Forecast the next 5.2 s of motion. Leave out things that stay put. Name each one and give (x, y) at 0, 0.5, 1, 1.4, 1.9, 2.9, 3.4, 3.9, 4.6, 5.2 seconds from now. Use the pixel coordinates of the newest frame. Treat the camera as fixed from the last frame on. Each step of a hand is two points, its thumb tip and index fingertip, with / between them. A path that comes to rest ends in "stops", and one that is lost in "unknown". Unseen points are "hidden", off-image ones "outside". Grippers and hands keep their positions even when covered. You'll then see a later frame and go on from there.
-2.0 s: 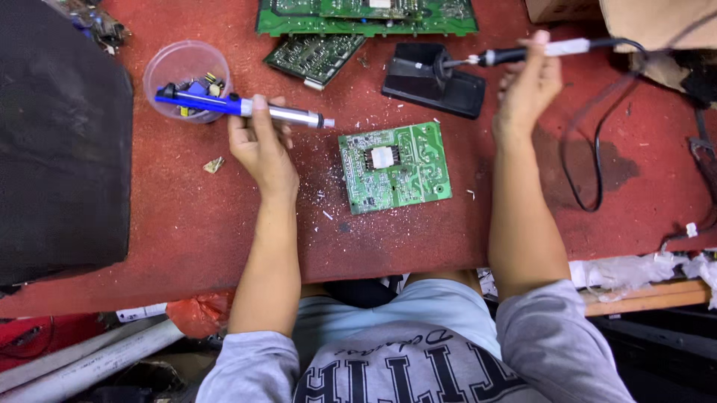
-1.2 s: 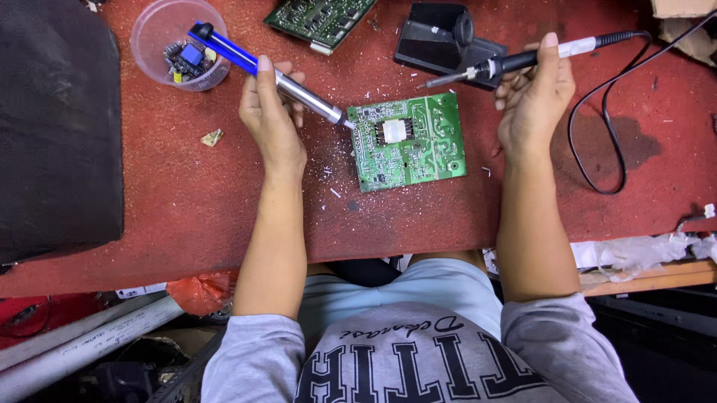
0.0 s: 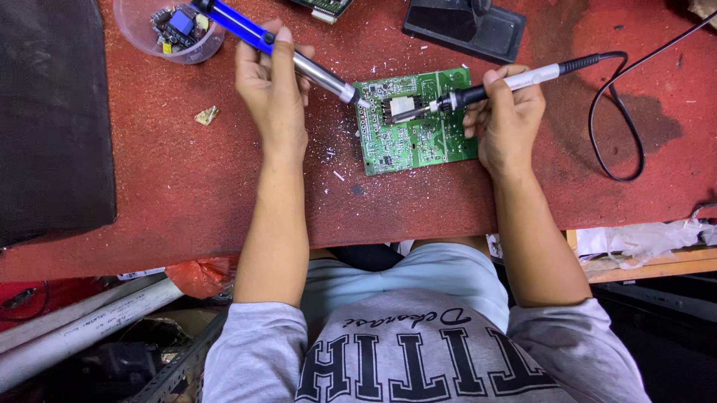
blue and silver desoldering pump: (286, 53) (294, 55) (278, 62) (268, 83) (267, 91) (276, 81) (292, 74) (299, 76) (288, 73) (312, 81)
black and white soldering iron: (493, 88) (481, 92) (480, 109) (480, 110) (481, 107) (480, 107) (489, 108) (488, 109) (474, 98) (502, 85)
green circuit board with white transformer: (416, 121) (416, 121) (416, 121) (416, 121) (416, 121) (416, 121) (416, 121) (413, 120) (401, 110) (404, 105)
left hand: (283, 34)/(278, 26) (300, 39)/(292, 35) (271, 50)/(277, 34) (182, 76)/(270, 89) (177, 67)/(268, 104) (233, 51)/outside (250, 50)/(283, 24) (259, 54)/(292, 31) (248, 54)/(278, 30) (280, 57)/(311, 40)
right hand: (490, 73)/(496, 79) (478, 78)/(485, 83) (470, 97)/(485, 101) (473, 97)/(486, 101) (475, 94)/(487, 99) (474, 94)/(486, 97) (486, 91)/(495, 99) (485, 93)/(492, 100) (471, 81)/(478, 89) (504, 70)/(499, 79)

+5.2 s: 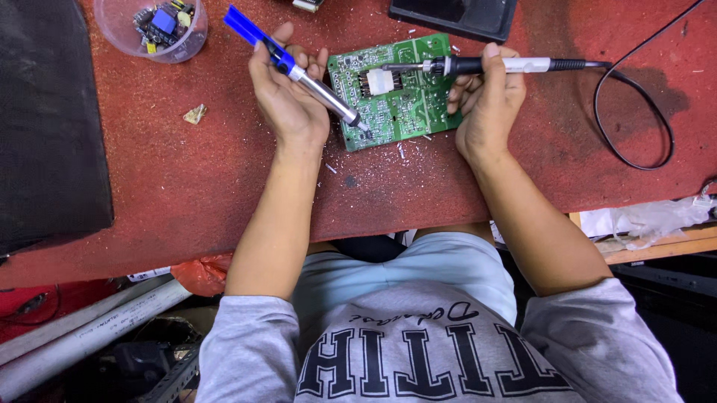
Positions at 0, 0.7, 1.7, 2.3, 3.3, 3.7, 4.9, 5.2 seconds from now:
blue and silver desoldering pump: (296, 73) (283, 66) (287, 66) (290, 67) (299, 69) (335, 68) (270, 85) (267, 85)
black and white soldering iron: (493, 65) (493, 105) (477, 108) (478, 108) (481, 108) (501, 105) (483, 109) (482, 108)
left hand: (261, 49)/(292, 30) (242, 48)/(270, 41) (250, 49)/(281, 42) (255, 50)/(287, 43) (271, 54)/(301, 46) (350, 71)/(353, 42) (207, 63)/(258, 40) (223, 58)/(222, 25)
right hand: (493, 49)/(489, 59) (487, 88)/(498, 95) (469, 95)/(479, 98) (471, 95)/(481, 98) (473, 95)/(483, 98) (497, 89)/(505, 96) (476, 96)/(485, 100) (474, 96)/(483, 100)

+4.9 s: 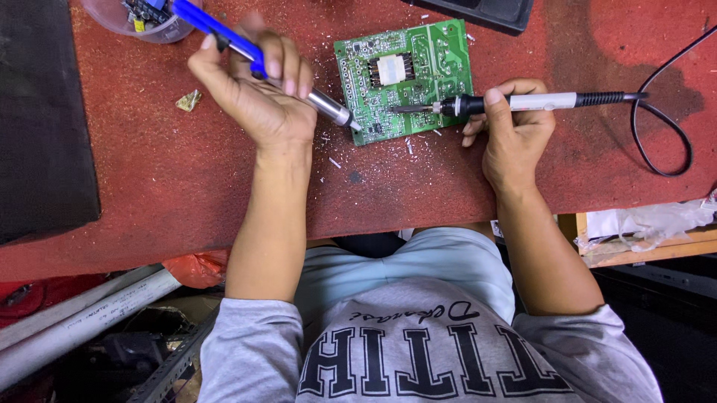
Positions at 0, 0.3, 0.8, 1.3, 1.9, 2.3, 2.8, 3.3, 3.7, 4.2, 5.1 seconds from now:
blue and silver desoldering pump: (274, 71) (269, 70) (292, 55) (307, 56) (274, 48) (255, 45) (247, 27) (269, 18) (262, 14) (277, 8) (283, 4)
black and white soldering iron: (500, 103) (498, 102) (495, 103) (495, 103) (490, 106) (478, 105) (511, 68) (484, 35) stops
green circuit board with white transformer: (404, 82) (404, 82) (404, 82) (404, 82) (401, 82) (398, 67) (390, 48) stops
left hand: (205, 44)/(263, 19) (221, 38)/(220, 1) (249, 39)/(275, 6) (272, 42)/(295, 12) (228, 37)/(253, 2) (208, 37)/(228, 1) (197, 17)/outside (228, 4)/outside (217, 5)/outside outside outside
right hand: (492, 89)/(501, 94) (491, 89)/(499, 94) (488, 89)/(499, 93) (488, 89)/(497, 94) (488, 94)/(493, 96) (480, 91)/(467, 98) (512, 52)/(499, 60) (480, 13)/(483, 25) stops

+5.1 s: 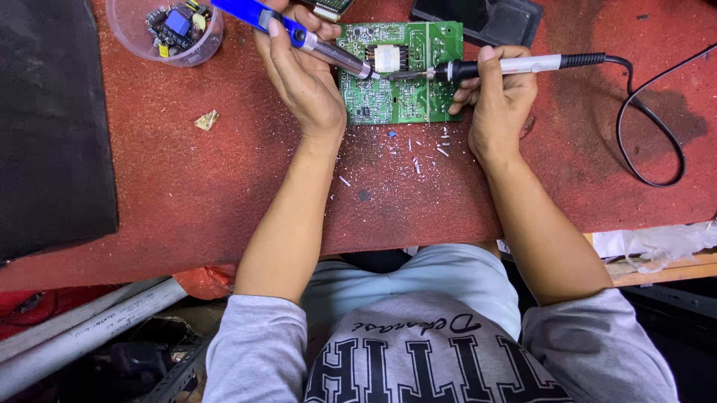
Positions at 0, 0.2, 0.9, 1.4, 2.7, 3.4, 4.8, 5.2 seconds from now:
blue and silver desoldering pump: (303, 37) (305, 38) (320, 31) (326, 26) (278, 28) (302, 28) (305, 39) (305, 37)
black and white soldering iron: (491, 67) (492, 67) (500, 66) (508, 64) (486, 65) (497, 64) (493, 73) (495, 71)
left hand: (272, 28)/(286, 5) (274, 28)/(288, 6) (317, 22)/(316, 9) (318, 11)/(320, 0) (241, 13)/outside (273, 7)/outside (272, 23)/outside (274, 22)/outside
right hand: (487, 48)/(490, 58) (487, 49)/(490, 58) (499, 47)/(501, 55) (509, 45)/(511, 54) (479, 48)/(486, 54) (495, 45)/(496, 53) (490, 57)/(491, 62) (492, 53)/(494, 60)

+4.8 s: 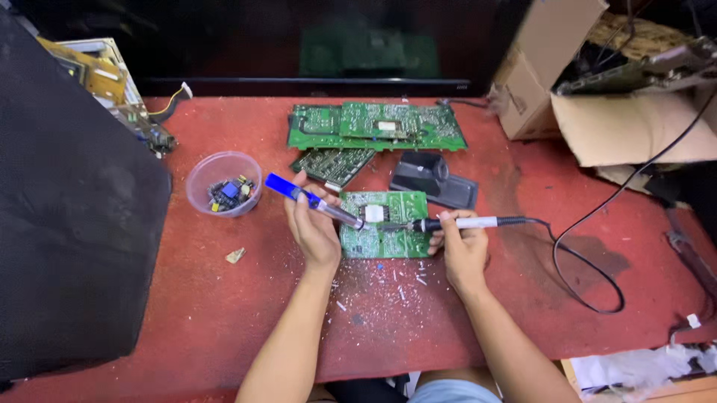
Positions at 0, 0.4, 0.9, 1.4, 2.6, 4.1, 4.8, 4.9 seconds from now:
blue and silver desoldering pump: (319, 204) (320, 203) (325, 204) (327, 206) (341, 204) (300, 202) (319, 203) (319, 203)
left hand: (300, 196)/(303, 175) (301, 196)/(304, 176) (307, 196)/(309, 176) (309, 199)/(311, 177) (345, 197)/(336, 178) (267, 192)/(279, 167) (297, 192)/(303, 175) (297, 193)/(304, 175)

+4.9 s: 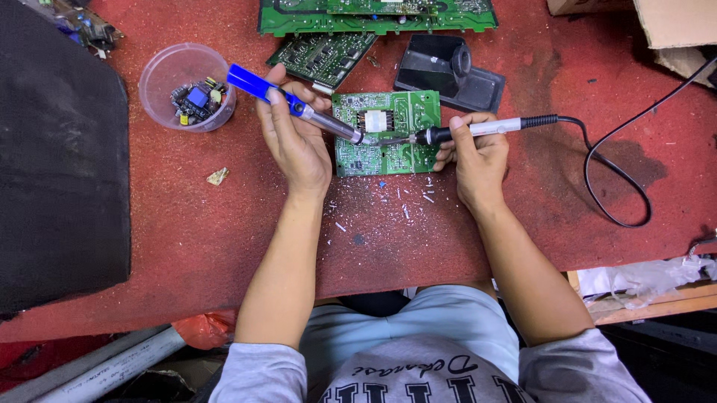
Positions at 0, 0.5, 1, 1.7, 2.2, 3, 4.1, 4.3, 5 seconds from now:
blue and silver desoldering pump: (304, 110) (299, 111) (300, 113) (303, 114) (303, 114) (306, 114) (291, 115) (274, 132) (269, 113)
black and white soldering iron: (462, 131) (457, 133) (454, 134) (452, 137) (452, 136) (451, 137) (484, 127) stops
left hand: (273, 97)/(280, 72) (269, 96)/(277, 71) (272, 96)/(279, 72) (276, 97)/(284, 72) (276, 98)/(284, 73) (280, 98)/(287, 73) (235, 102)/(280, 77) (199, 105)/(258, 101) (228, 103)/(235, 67)
right hand: (455, 118)/(463, 123) (450, 121)/(457, 124) (447, 122)/(454, 125) (444, 128)/(453, 128) (444, 127)/(454, 127) (444, 127)/(453, 128) (481, 114)/(483, 116) (477, 113)/(479, 117) (475, 114)/(480, 118)

